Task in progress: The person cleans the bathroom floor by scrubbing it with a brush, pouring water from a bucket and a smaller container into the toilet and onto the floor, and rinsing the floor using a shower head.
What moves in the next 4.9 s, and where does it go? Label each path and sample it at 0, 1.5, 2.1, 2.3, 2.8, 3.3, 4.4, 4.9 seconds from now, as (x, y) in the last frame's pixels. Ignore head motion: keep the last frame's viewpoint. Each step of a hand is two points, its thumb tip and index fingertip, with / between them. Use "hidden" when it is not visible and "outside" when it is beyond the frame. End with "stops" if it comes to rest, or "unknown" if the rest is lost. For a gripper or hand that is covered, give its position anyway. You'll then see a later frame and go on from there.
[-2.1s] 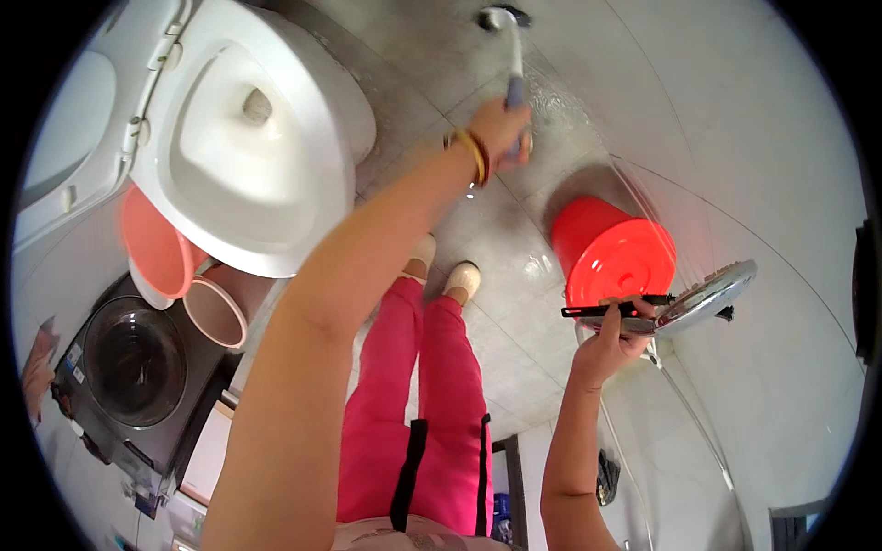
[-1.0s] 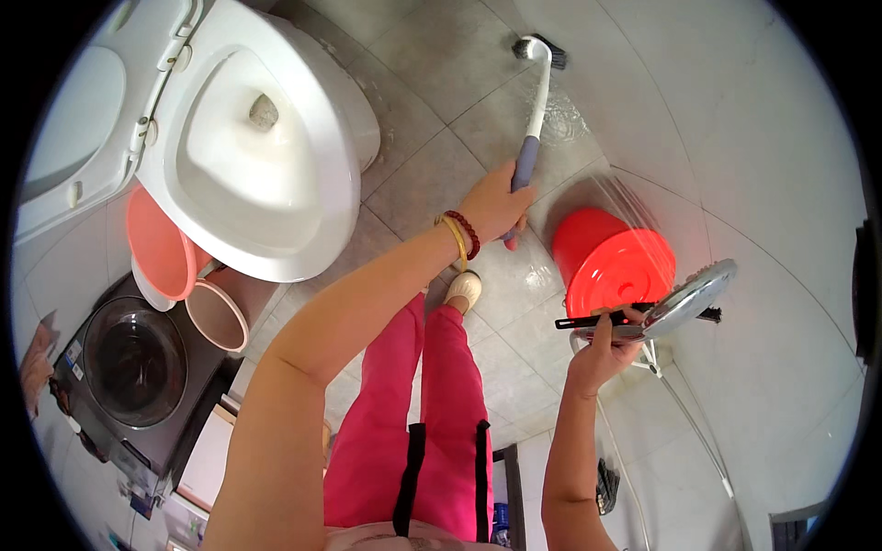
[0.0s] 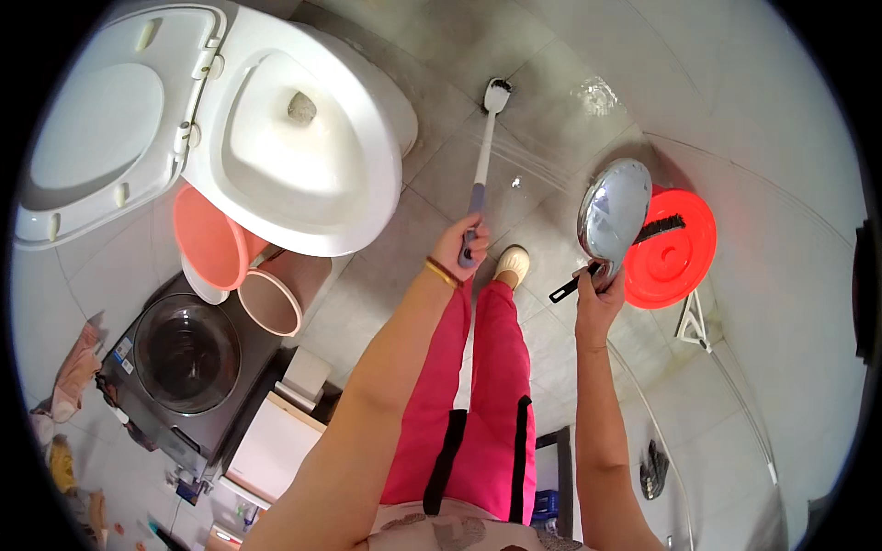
white long brush with gray grip: (484, 160) (461, 169) (427, 199) (434, 193) (468, 208) (444, 172) (422, 214) (423, 213)
chrome shower head: (612, 218) (562, 185) (620, 202) (601, 231) (573, 234) (550, 238) (502, 177) (461, 161)
narrow black brush: (593, 270) (552, 243) (567, 265) (550, 303) (552, 298) (526, 303) (525, 263) (571, 182)
left hand: (469, 220)/(476, 228) (478, 211)/(488, 225) (432, 261)/(447, 264) (438, 273)/(449, 275) (453, 248)/(468, 254) (423, 207)/(421, 208) (429, 225)/(419, 208) (434, 220)/(426, 206)
right hand: (586, 269)/(596, 261) (540, 256)/(547, 238) (561, 264)/(577, 256) (567, 283)/(583, 270) (544, 301)/(557, 286) (517, 308)/(527, 293) (520, 283)/(530, 248) (554, 286)/(562, 235)

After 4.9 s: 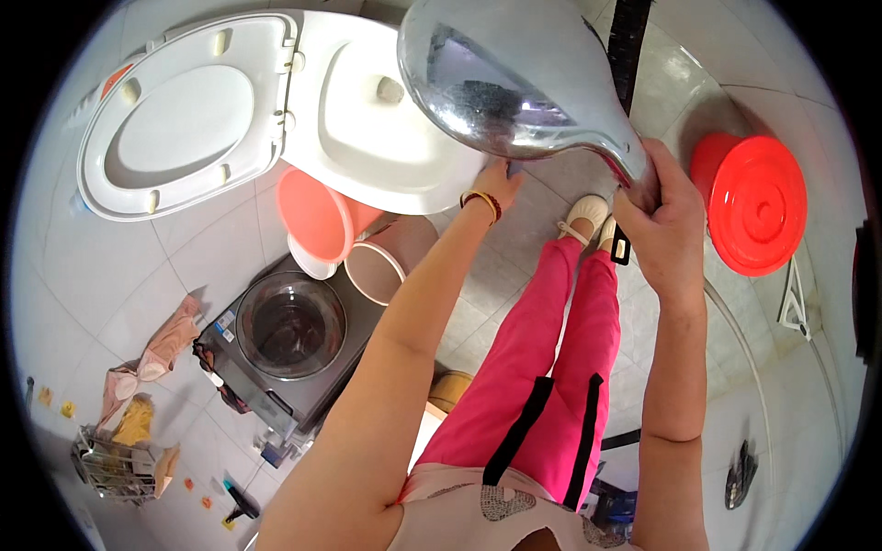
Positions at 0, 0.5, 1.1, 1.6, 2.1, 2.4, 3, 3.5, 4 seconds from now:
white long brush with gray grip: (513, 168) (530, 126) (558, 141) (578, 117) (612, 137) (527, 83) (237, 7) (243, 2) outside
chrome shower head: (517, 83) (695, 99) (672, 144) (750, 223) (813, 335) (821, 371) (808, 265) (770, 191) (756, 160)
narrow black brush: (623, 90) (671, 184) (647, 209) (711, 267) (770, 345) (778, 374) (753, 293) (713, 234) (703, 216)
left hand: (524, 174)/(515, 163) (527, 166)/(525, 165) (578, 186)/(578, 191) (556, 225)/(552, 206) (522, 264)/(523, 220) (462, 203)/(445, 157) (180, 23)/(186, 24) (176, 15)/(182, 14) (179, 16)/(182, 9)
right hand: (630, 198)/(629, 144) (663, 189)/(674, 159) (642, 211)/(651, 199) (701, 265)/(713, 255) (760, 340)/(773, 336) (773, 364)/(787, 359) (742, 287)/(759, 278) (699, 233)/(718, 221) (691, 212)/(711, 197)

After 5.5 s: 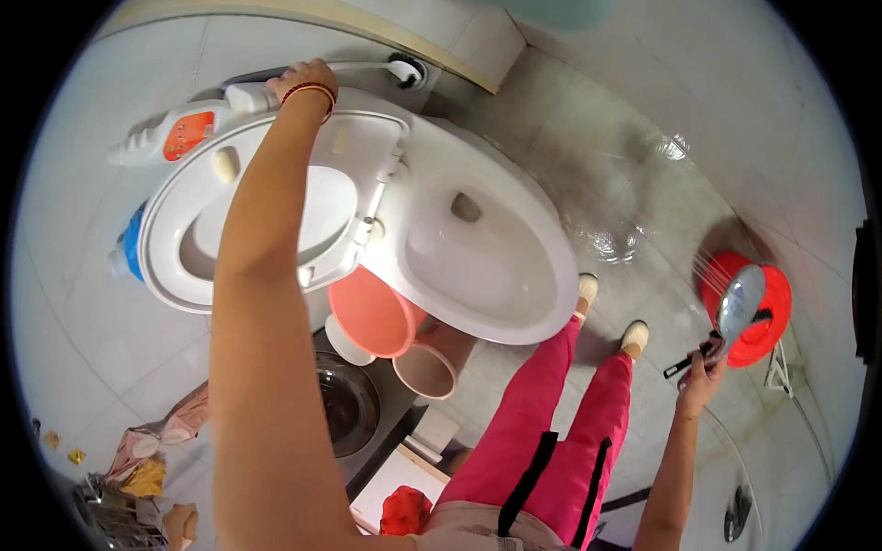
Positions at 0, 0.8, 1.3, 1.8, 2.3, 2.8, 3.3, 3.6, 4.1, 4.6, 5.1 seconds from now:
white long brush with gray grip: (339, 66) (325, 50) stops
chrome shower head: (737, 307) (710, 269) (700, 287) (722, 367) (707, 355) (693, 320) (686, 310) (689, 315) (678, 321) (679, 319) (700, 324)
narrow black brush: (706, 350) (690, 318) (665, 329) (641, 315) (599, 293) (558, 253) (549, 241) (555, 227) (549, 271) (543, 265) (566, 238)
left hand: (319, 72)/(311, 63) (675, 331)/(678, 318) (653, 346)/(653, 343) (638, 324)/(644, 328) (593, 304)/(587, 304) (546, 246)/(548, 250) (551, 244)/(557, 253) (559, 239)/(550, 240) (555, 287)/(547, 289) (542, 282)/(533, 280) (571, 253)/(562, 259)
right hand: (697, 346)/(711, 332) (675, 329)/(684, 315) (688, 342)/(693, 333) (687, 391)/(689, 392) (677, 380)/(678, 380) (672, 340)/(675, 342) (668, 337)/(671, 335) (669, 342)/(671, 341) (663, 344)/(665, 344) (661, 343)/(663, 344) (679, 346)/(681, 347)

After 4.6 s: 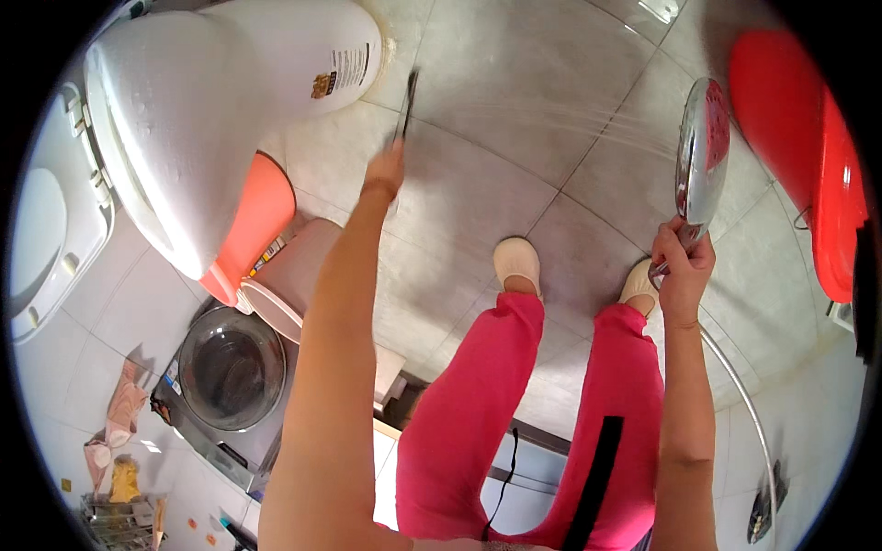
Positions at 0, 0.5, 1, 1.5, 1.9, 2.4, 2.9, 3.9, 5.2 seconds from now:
chrome shower head: (701, 163) (756, 183) (740, 191) (729, 135) hidden hidden hidden (530, 105) (472, 34)
narrow black brush: (405, 117) (422, 58) (437, 25) (686, 252) (779, 264) (796, 372) hidden outside outside
left hand: (406, 144)/(401, 145) (434, 79)/(434, 97) (479, 60)/(472, 75) (699, 194)/(712, 204) (780, 310)/(794, 261) (822, 409)/(836, 368) unknown
right hand: (664, 227)/(669, 229) (712, 237)/(716, 238) (718, 255)/(728, 256) (720, 265)/(743, 232) (837, 303)/(817, 231) unknown

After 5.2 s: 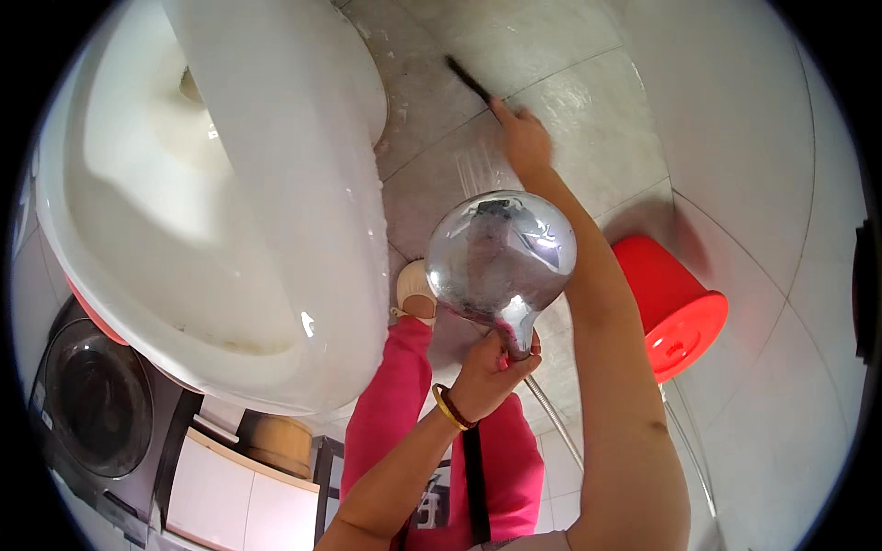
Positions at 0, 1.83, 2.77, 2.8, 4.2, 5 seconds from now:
chrome shower head: (500, 262) (523, 284) (532, 300) (531, 301) (567, 368) (571, 376)
narrow black brush: (482, 94) (599, 259) (575, 255) (576, 265) (545, 327) (623, 293)
left hand: (535, 359)/(533, 348) (554, 369)/(560, 351) (554, 382)/(558, 371) (556, 384)/(559, 373) (561, 415)/(556, 413) (559, 423)/(547, 419)
right hand: (510, 128)/(495, 103) (589, 281)/(590, 265) (583, 281)/(586, 264) (590, 298)/(592, 279) (539, 342)/(551, 327) (612, 308)/(618, 299)

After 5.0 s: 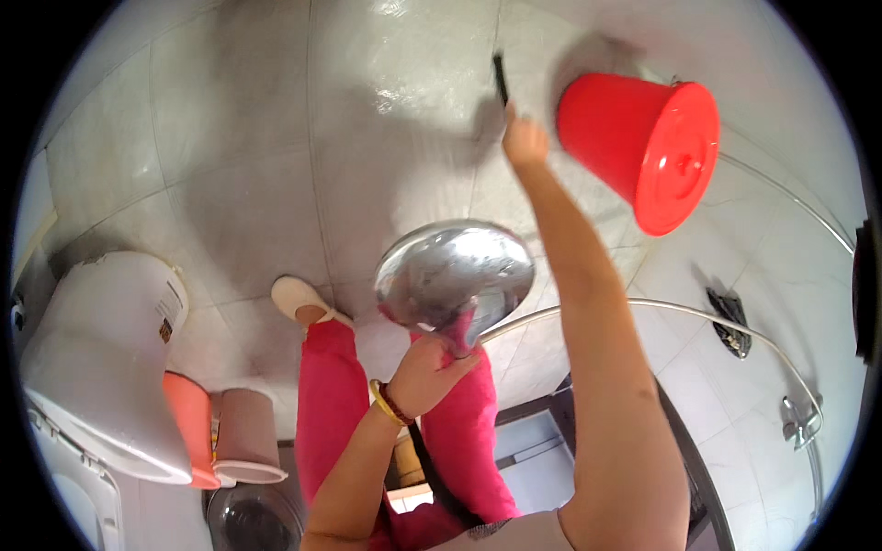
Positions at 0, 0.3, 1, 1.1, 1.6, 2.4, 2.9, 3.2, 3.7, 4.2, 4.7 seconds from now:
chrome shower head: (455, 280) (456, 305) (386, 281) (377, 279) (378, 275) (391, 287) (362, 290) (329, 289) (300, 288) (298, 330) (280, 320)
narrow black brush: (504, 96) (520, 44) (386, 132) (405, 143) (420, 155) (505, 160) (480, 129) (484, 134) (446, 144) (348, 9) (193, 101)
left hand: (475, 356)/(466, 355) (476, 350)/(473, 337) (449, 348)/(446, 335) (446, 344)/(443, 330) (446, 342)/(444, 327) (446, 351)/(446, 335) (426, 352)/(421, 336) (420, 353)/(415, 335) (386, 350)/(376, 332) (354, 340)/(341, 327) (312, 341)/(311, 328)
right hand: (509, 123)/(510, 107) (517, 68)/(519, 62) (431, 149)/(411, 134) (443, 159)/(441, 146) (442, 186)/(437, 165) (496, 188)/(498, 172) (474, 159)/(479, 143) (480, 161)/(482, 145) (451, 173)/(447, 153) (366, 28)/(361, 15) (223, 90)/(213, 85)

